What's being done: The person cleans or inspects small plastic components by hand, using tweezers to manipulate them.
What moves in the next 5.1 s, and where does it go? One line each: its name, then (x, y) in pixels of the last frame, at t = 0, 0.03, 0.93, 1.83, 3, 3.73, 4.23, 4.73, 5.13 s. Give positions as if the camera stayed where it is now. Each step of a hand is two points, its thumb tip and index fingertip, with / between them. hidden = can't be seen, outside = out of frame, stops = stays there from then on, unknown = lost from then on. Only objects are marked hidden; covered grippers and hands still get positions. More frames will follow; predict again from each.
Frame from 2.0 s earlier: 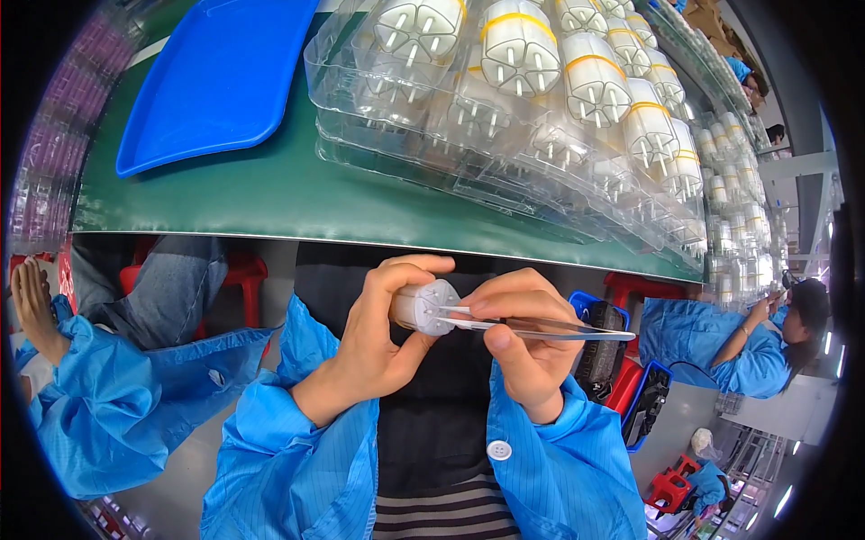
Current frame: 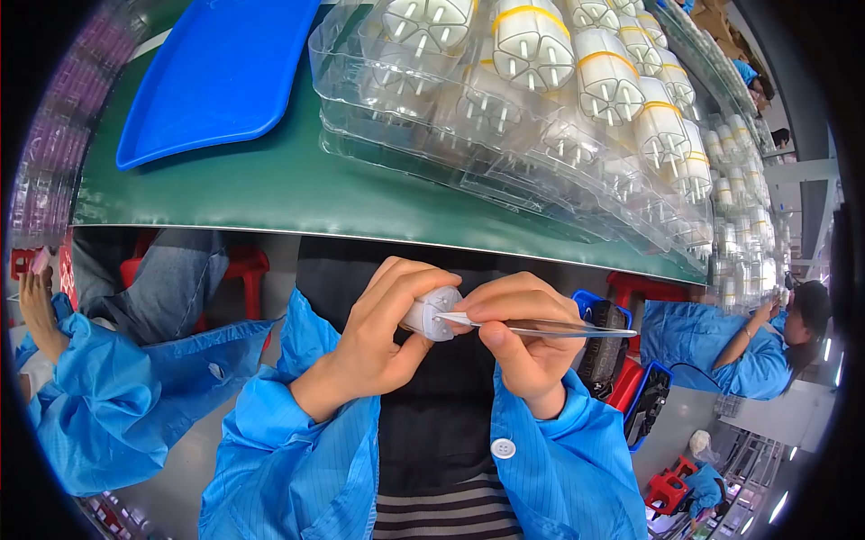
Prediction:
white-tipped metal tweezers: (537, 327) (536, 327) (545, 320) (554, 314) (550, 325) (542, 331) stops
left hand: (428, 327)/(451, 278) (427, 327)/(450, 278) (439, 339)/(456, 290) (439, 341)/(463, 293) (453, 338)/(446, 285) (449, 336)/(448, 293) stops
right hand: (475, 325)/(473, 308) (476, 325)/(471, 309) (483, 325)/(485, 302) (490, 316)/(491, 302) (503, 332)/(501, 298) (479, 332)/(484, 315) stops

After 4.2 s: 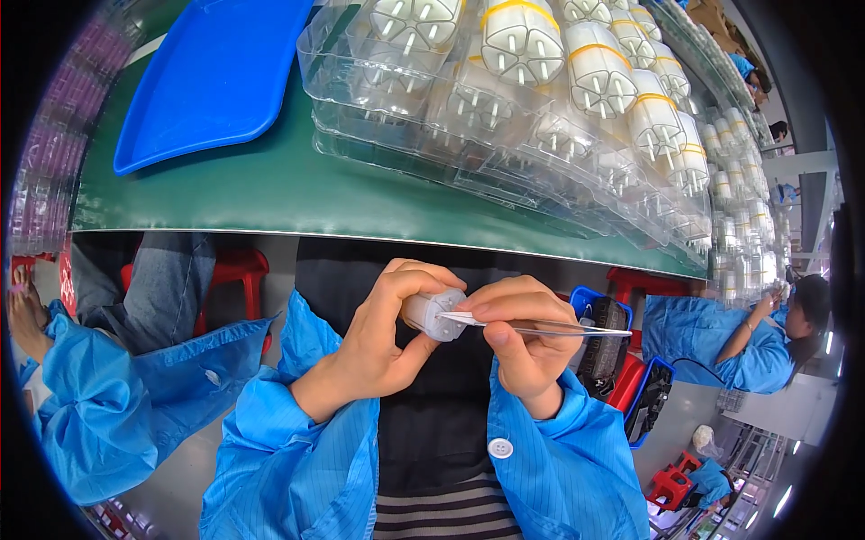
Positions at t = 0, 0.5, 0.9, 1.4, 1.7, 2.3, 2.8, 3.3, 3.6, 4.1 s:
white-tipped metal tweezers: (535, 325) (537, 327) (537, 329) (527, 346) (545, 320) (543, 326) (546, 333) (536, 338) (574, 311) (544, 331)
left hand: (444, 331)/(441, 288) (443, 330)/(441, 290) (439, 330)/(441, 290) (431, 326)/(439, 286) (446, 335)/(438, 291) (441, 333)/(438, 292) (437, 333)/(438, 292) (431, 326)/(447, 290) (436, 329)/(423, 282) (444, 339)/(433, 290)
right hand: (473, 327)/(475, 308) (475, 323)/(478, 311) (473, 323)/(477, 312) (455, 330)/(461, 317) (486, 323)/(487, 299) (473, 323)/(477, 304) (471, 324)/(478, 310) (462, 325)/(462, 313) (505, 315)/(511, 288) (463, 325)/(468, 303)

